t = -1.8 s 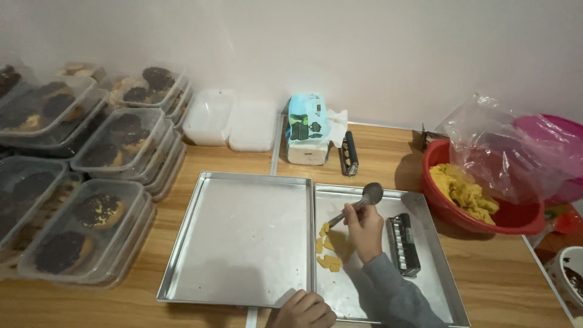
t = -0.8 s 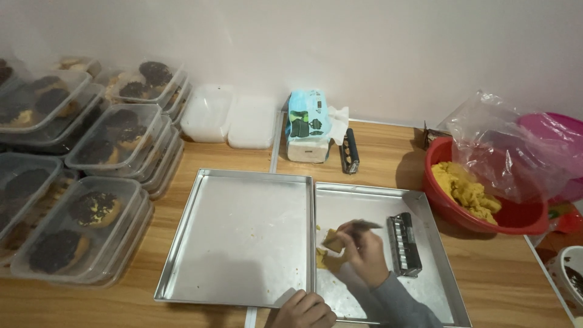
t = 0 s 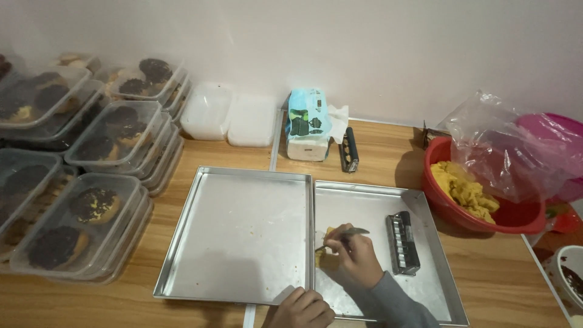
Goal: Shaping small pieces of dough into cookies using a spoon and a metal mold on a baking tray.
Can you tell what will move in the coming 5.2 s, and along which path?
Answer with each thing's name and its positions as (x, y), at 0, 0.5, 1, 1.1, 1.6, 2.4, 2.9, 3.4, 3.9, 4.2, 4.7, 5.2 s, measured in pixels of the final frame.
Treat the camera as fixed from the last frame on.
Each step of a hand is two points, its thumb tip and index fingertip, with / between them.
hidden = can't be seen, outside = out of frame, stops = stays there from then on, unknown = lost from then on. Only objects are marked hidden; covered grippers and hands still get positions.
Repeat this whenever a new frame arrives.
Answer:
metal spoon: (341, 239) (385, 226) (376, 234) (376, 236) (374, 246) (373, 262) (376, 250) (371, 266) (380, 260) (411, 256) (418, 259) (401, 261)
bunch of yellow dough scraps: (325, 261) (332, 260) (332, 261) (332, 261) (333, 262) (335, 263) (334, 264) (334, 264) (334, 266) stops
left hand: (326, 305)/(325, 317) (330, 310)/(328, 317) (331, 311)/(326, 318) (330, 311)/(327, 318) (332, 311)/(327, 318) (336, 313)/(328, 319) (341, 320)/(329, 318) (336, 311)/(329, 317) (336, 311)/(329, 317) (336, 322)/(334, 310) (327, 294)/(328, 266) (328, 287)/(324, 252)
right hand: (329, 239)/(329, 242) (373, 228)/(371, 227) (369, 234)/(367, 231) (367, 236)/(366, 234) (366, 249)/(363, 244) (363, 261)/(358, 253) (368, 253)/(369, 250) (362, 265)/(362, 261) (371, 261)/(373, 256) (399, 256)/(399, 252) (421, 249)/(413, 257) (396, 242)/(394, 260)

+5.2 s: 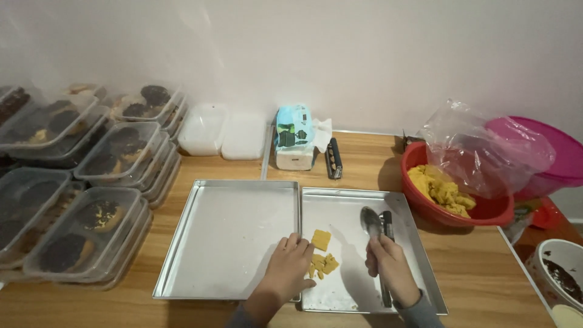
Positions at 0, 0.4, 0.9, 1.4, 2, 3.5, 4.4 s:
metal spoon: (378, 252) (350, 249) (339, 250) (331, 255) (380, 242) (458, 286) (457, 281)
left hand: (314, 283)/(310, 250) (307, 272)/(312, 255) (309, 269)/(315, 256) (317, 268)/(316, 269) (322, 272)/(334, 253) (315, 263)/(327, 266) (307, 270)/(324, 270)
right hand: (373, 235)/(372, 253) (338, 261)/(342, 259) (327, 273)/(331, 264) (326, 274)/(330, 266) (381, 250)/(373, 247) (456, 279)/(456, 275) (452, 282)/(457, 278)

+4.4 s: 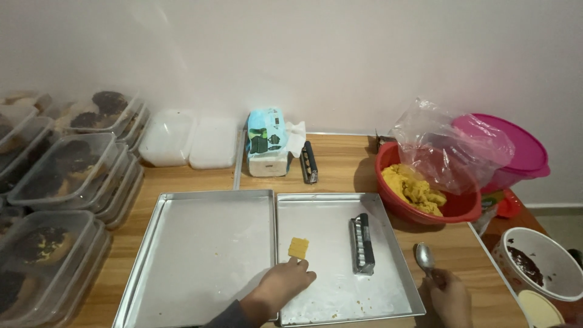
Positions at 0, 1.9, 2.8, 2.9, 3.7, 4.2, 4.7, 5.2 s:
metal spoon: (432, 278) (459, 265) hidden hidden (345, 242) (347, 254) stops
left hand: (285, 281)/(302, 279) (293, 257)/(299, 259) (433, 191)/(438, 186) (426, 189)/(443, 176) (287, 309)/(279, 289) (276, 309)/(274, 319) (288, 322)/(275, 321) (284, 316)/(271, 322)
right hand: (427, 279)/(431, 274) (446, 270)/(450, 270) (453, 269)/(453, 275) (452, 262)/(452, 268) (352, 234)/(348, 240) (351, 249)/(351, 250) (350, 246)/(352, 251) (347, 245)/(347, 248)

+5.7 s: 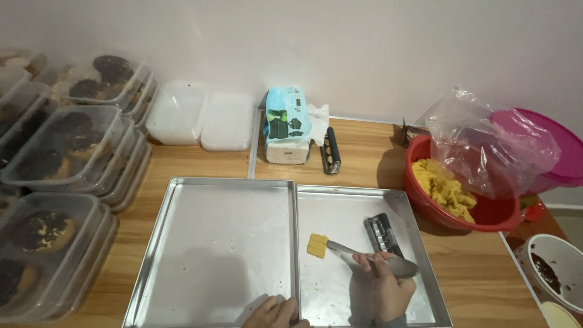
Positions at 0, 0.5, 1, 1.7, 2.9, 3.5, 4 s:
metal spoon: (372, 258) (372, 255) (372, 254) (372, 254) (356, 241) (278, 220) (224, 189)
small yellow dough strip: (319, 239) (319, 239) (318, 237) (319, 238) (313, 232) (239, 223) (196, 193)
left hand: (305, 323)/(292, 325) (305, 322)/(291, 324) (303, 321)/(288, 325) (305, 323)/(290, 324) (311, 301)/(294, 308) (180, 255)/(180, 240) (138, 230)/(146, 212)
right hand: (376, 255)/(376, 255) (376, 250)/(377, 250) (377, 249)/(379, 250) (376, 248)/(378, 249) (360, 237)/(360, 241) (283, 216)/(285, 216) (228, 188)/(232, 188)

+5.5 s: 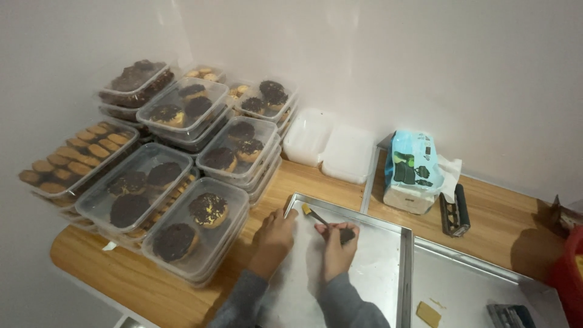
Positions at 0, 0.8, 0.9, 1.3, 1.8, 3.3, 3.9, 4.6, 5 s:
metal spoon: (331, 227) (320, 239) (320, 239) (327, 242) (399, 270) (427, 273) (463, 306) outside outside
small yellow dough strip: (306, 210) (297, 213) (299, 212) (304, 209) (374, 230) (398, 240) (393, 241) (397, 243) (398, 244)
left hand: (286, 227)/(293, 219) (287, 218)/(289, 211) (291, 215)/(289, 212) (290, 221)/(294, 209) (348, 218)/(352, 219) (378, 247)/(388, 239) (381, 244)/(389, 240) (384, 239)/(395, 232) (388, 242)/(397, 233)
right hand: (336, 225)/(341, 228) (319, 237)/(326, 245) (319, 237)/(327, 244) (327, 242)/(334, 246) (397, 272)/(407, 278) (424, 274)/(438, 280) (446, 305)/(477, 312) outside outside

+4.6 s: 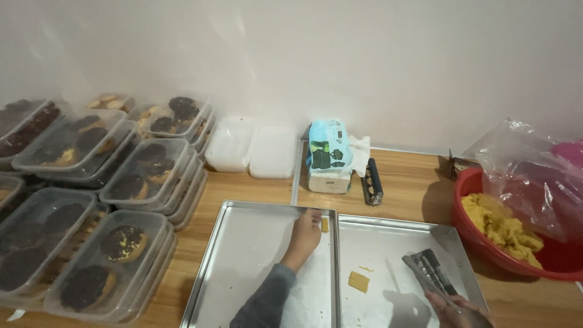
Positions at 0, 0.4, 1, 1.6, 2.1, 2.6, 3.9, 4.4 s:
metal spoon: (444, 297) (448, 301) (449, 302) (447, 304) (449, 304) (439, 311) hidden hidden
left hand: (313, 225)/(322, 216) (316, 227)/(323, 216) (318, 226)/(322, 218) (320, 228)/(322, 218) (319, 226)/(321, 217) (322, 228)/(320, 218) (323, 235)/(323, 223) (323, 234)/(321, 222)
right hand: (427, 282)/(443, 306) (434, 286)/(446, 307) (454, 295)/(451, 298) (474, 297)/(464, 305) (463, 301)/(448, 310) (460, 305)/(452, 312) unknown

